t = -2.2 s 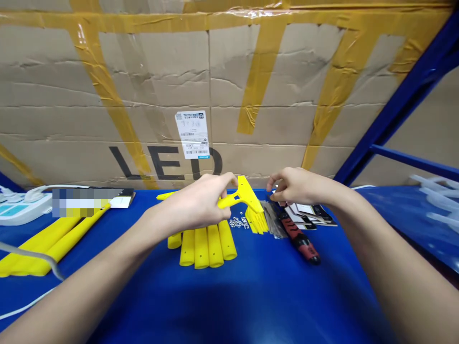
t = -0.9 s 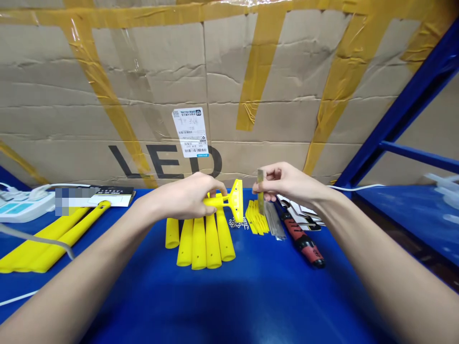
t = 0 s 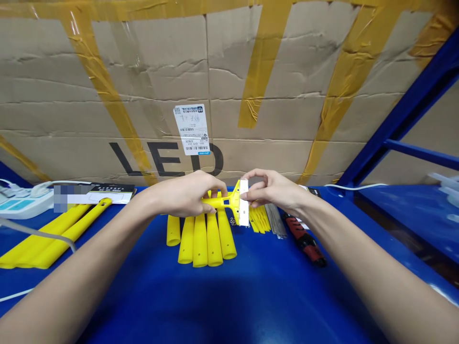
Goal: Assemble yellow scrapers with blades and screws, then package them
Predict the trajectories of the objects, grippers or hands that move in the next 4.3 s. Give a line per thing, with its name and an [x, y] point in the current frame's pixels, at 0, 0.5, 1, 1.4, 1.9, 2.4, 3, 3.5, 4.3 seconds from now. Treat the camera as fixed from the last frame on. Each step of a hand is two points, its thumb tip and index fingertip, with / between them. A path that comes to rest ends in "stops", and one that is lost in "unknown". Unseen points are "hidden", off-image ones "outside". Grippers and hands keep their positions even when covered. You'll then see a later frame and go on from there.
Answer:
yellow scraper handle: [205, 203] [204, 203] [205, 203] [205, 203] [204, 204] [202, 203] [204, 200] [202, 203] [192, 201]
metal scraper blade: [244, 203] [240, 201] [242, 202] [242, 203] [240, 203] [238, 201] [243, 197] [244, 197] [229, 203]
yellow blade clamp plate: hidden hidden [263, 211] [267, 197] [267, 190] [251, 189] [236, 196] [236, 197] [222, 203]
left hand: [216, 209]/[223, 199] [212, 209]/[220, 198] [212, 210]/[220, 200] [213, 211]/[221, 200] [211, 210]/[220, 198] [209, 210]/[215, 201] [211, 206]/[218, 197] [232, 200]/[215, 207] [223, 202]/[203, 208]
right hand: [239, 197]/[240, 183] [266, 211]/[265, 201] [266, 215]/[260, 202] [273, 202]/[262, 182] [259, 189]/[267, 189] [249, 194]/[248, 173] [232, 205]/[237, 195] [233, 207]/[240, 199] [250, 210]/[245, 208]

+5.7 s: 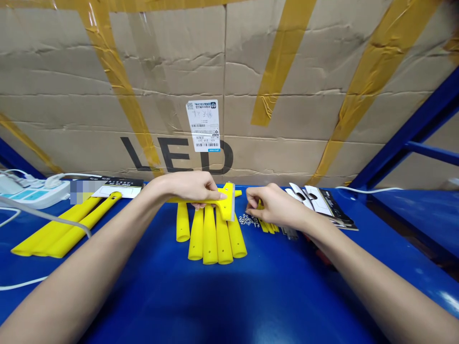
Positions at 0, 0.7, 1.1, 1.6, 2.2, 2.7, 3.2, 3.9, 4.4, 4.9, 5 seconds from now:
yellow scraper handle: [197, 201] [198, 201] [198, 201] [197, 202] [198, 201] [217, 195] [227, 193] [221, 200] [225, 205] [205, 195] [205, 194]
metal scraper blade: [233, 202] [234, 202] [234, 202] [235, 202] [244, 198] [252, 195] [265, 191] [268, 172] [270, 181] [244, 175] [243, 175]
yellow blade clamp plate: [227, 202] [228, 201] [228, 202] [228, 201] [229, 198] [246, 195] [258, 191] [261, 178] [262, 185] [238, 178] [238, 178]
left hand: [227, 200]/[208, 209] [226, 199]/[207, 207] [225, 200]/[208, 209] [226, 200]/[208, 208] [229, 198]/[210, 208] [244, 199]/[234, 189] [220, 194]/[258, 202] [247, 193]/[250, 176] [247, 197]/[252, 182] [229, 185]/[232, 172] [229, 185]/[231, 172]
right hand: [253, 209]/[259, 208] [252, 212]/[251, 213] [249, 210]/[249, 214] [242, 198]/[252, 204] [242, 203]/[241, 207] [242, 196]/[246, 193] [257, 189]/[261, 188] [282, 179]/[288, 188] [306, 191]/[302, 187] [263, 212]/[260, 214] [263, 213]/[259, 215]

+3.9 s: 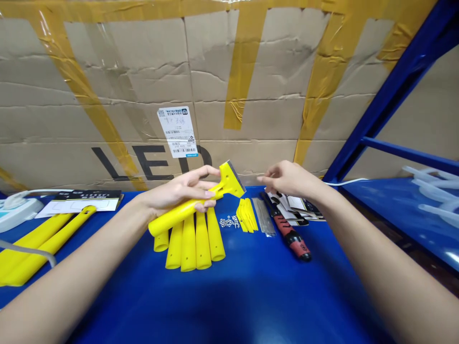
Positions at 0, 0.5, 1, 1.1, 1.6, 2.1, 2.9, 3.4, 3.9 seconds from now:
yellow scraper handle: [192, 206] [198, 211] [179, 202] [179, 201] [179, 204] [177, 205] [170, 229] [171, 225] [163, 218]
metal scraper blade: [237, 175] [240, 183] [218, 179] [217, 179] [217, 183] [216, 183] [212, 186] [215, 191] [200, 180]
yellow blade clamp plate: [231, 181] [234, 188] [213, 182] [212, 183] [212, 186] [210, 186] [206, 194] [209, 196] [195, 186]
small silver screw: hidden hidden hidden hidden hidden hidden [216, 207] [209, 200] [202, 194]
left hand: [217, 197]/[222, 180] [219, 200]/[224, 186] [203, 190]/[208, 176] [202, 190]/[207, 177] [202, 194]/[206, 181] [200, 195]/[204, 181] [194, 209]/[200, 193] [193, 214]/[200, 196] [188, 198]/[188, 186]
right hand: [257, 180]/[263, 188] [280, 189]/[277, 185] [241, 213]/[238, 215] [241, 213]/[237, 216] [237, 212]/[229, 217] [235, 208]/[224, 211] [219, 208]/[216, 207] [214, 212]/[227, 192] [231, 221]/[229, 226]

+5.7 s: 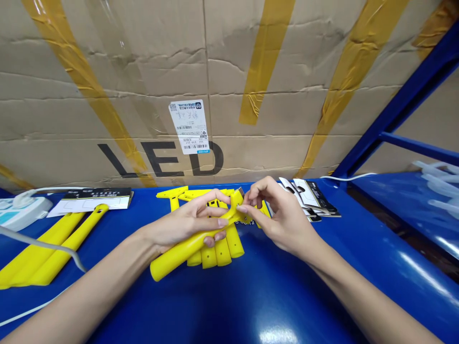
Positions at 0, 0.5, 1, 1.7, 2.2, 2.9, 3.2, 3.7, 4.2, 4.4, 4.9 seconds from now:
yellow scraper handle: [200, 239] [207, 242] [243, 230] [224, 228] [202, 226] [186, 228] [187, 229] [198, 239] [197, 242] [199, 239] [196, 236]
metal scraper blade: [242, 193] [248, 191] [277, 189] [260, 188] [236, 178] [220, 183] [219, 182] [225, 187] [222, 187] [224, 185] [221, 183]
yellow blade clamp plate: [239, 204] [245, 204] [272, 196] [256, 194] [232, 185] [216, 188] [215, 189] [221, 193] [219, 193] stops
red and black screwdriver: [307, 230] [307, 230] [307, 230] [307, 226] [303, 194] [285, 208] [285, 211] [293, 202] [290, 204] [291, 204] [290, 201]
small silver screw: hidden hidden [281, 206] [264, 203] [242, 193] [224, 197] [224, 196] [229, 201] [227, 201] [228, 199] [226, 197]
small silver screw: [238, 206] [254, 197] [267, 190] [251, 188] [226, 179] [211, 184] [210, 185] hidden hidden hidden hidden
left hand: [232, 223]/[230, 208] [237, 221]/[234, 203] [267, 207]/[259, 192] [251, 204]/[242, 190] [226, 200]/[223, 184] [211, 200]/[205, 189] [212, 200]/[204, 190] [228, 209]/[212, 196] [227, 207]/[210, 194] [228, 206]/[210, 191] [222, 202]/[206, 189]
right hand: [243, 205]/[252, 203] [244, 196]/[257, 190] [315, 192]/[311, 186] [298, 224]/[311, 221] [301, 189]/[290, 182] [282, 212]/[279, 203] [286, 213]/[282, 199] [305, 195]/[301, 189] [306, 192]/[300, 188] [312, 187]/[306, 192] [304, 196]/[302, 189]

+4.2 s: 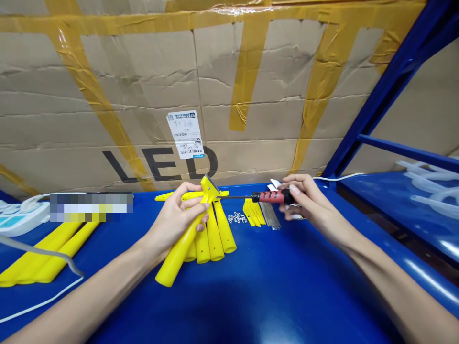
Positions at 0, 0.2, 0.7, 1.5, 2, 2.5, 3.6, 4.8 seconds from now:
metal scraper blade: [213, 184] [215, 183] [212, 182] [213, 186] [215, 185] [212, 186] [218, 188] [226, 193]
yellow blade clamp plate: [210, 190] [212, 188] [210, 188] [210, 192] [212, 191] [210, 191] [215, 194] [222, 199]
small silver screw: [217, 197] [219, 196] [217, 194] [217, 197] [219, 197] [216, 197] [221, 200] [230, 206]
left hand: [217, 202]/[203, 192] [218, 201]/[203, 189] [213, 198]/[200, 188] [216, 201]/[203, 190] [217, 202]/[204, 191] [215, 202]/[203, 190] [220, 205]/[207, 194] [223, 205]/[213, 199]
right hand: [287, 187]/[284, 185] [292, 183]/[290, 188] [285, 190]/[285, 186] [284, 195]/[282, 181] [293, 182]/[291, 189] [277, 200]/[276, 192] [284, 191]/[283, 196] [288, 197]/[291, 193]

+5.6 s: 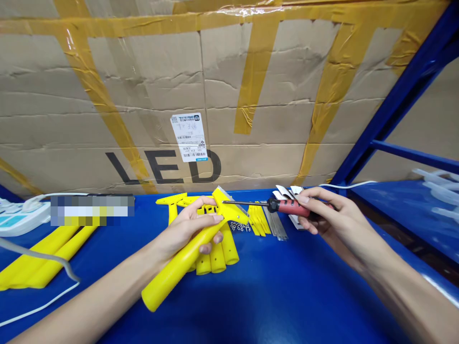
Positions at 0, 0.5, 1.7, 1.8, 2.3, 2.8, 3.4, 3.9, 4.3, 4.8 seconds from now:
yellow scraper handle: [192, 249] [194, 250] [195, 252] [196, 249] [193, 255] [201, 252] [196, 249] [198, 253] [198, 251] [192, 248]
metal scraper blade: [235, 201] [234, 201] [222, 197] [220, 196] [215, 194] [223, 195] [214, 193] [219, 197] [220, 195] hidden
yellow blade clamp plate: [229, 207] [229, 208] [218, 203] [216, 201] [212, 200] [220, 201] [212, 198] [217, 202] [217, 199] [208, 197]
red and black screwdriver: [292, 206] [293, 206] [286, 205] [284, 203] [279, 203] [284, 205] [277, 206] [281, 205] [281, 209] [272, 207]
small silver screw: [224, 202] [224, 202] [217, 200] [216, 199] [213, 199] [220, 200] [213, 197] [217, 201] [217, 199] [210, 196]
left hand: [228, 216]/[217, 205] [227, 213]/[218, 206] [224, 211]/[211, 204] [224, 211]/[210, 204] [225, 210]/[209, 206] [228, 210]/[212, 206] [221, 207]/[203, 203] [225, 212]/[209, 208] [224, 209]/[208, 205] [218, 207]/[203, 201]
right hand: [297, 195]/[298, 201] [300, 199]/[298, 198] [305, 196]/[299, 187] [305, 198]/[300, 184] [304, 193]/[301, 192] [305, 189]/[300, 199] [297, 195]/[290, 197] [299, 195]/[292, 198] [303, 190]/[291, 203] [289, 201]/[286, 205]

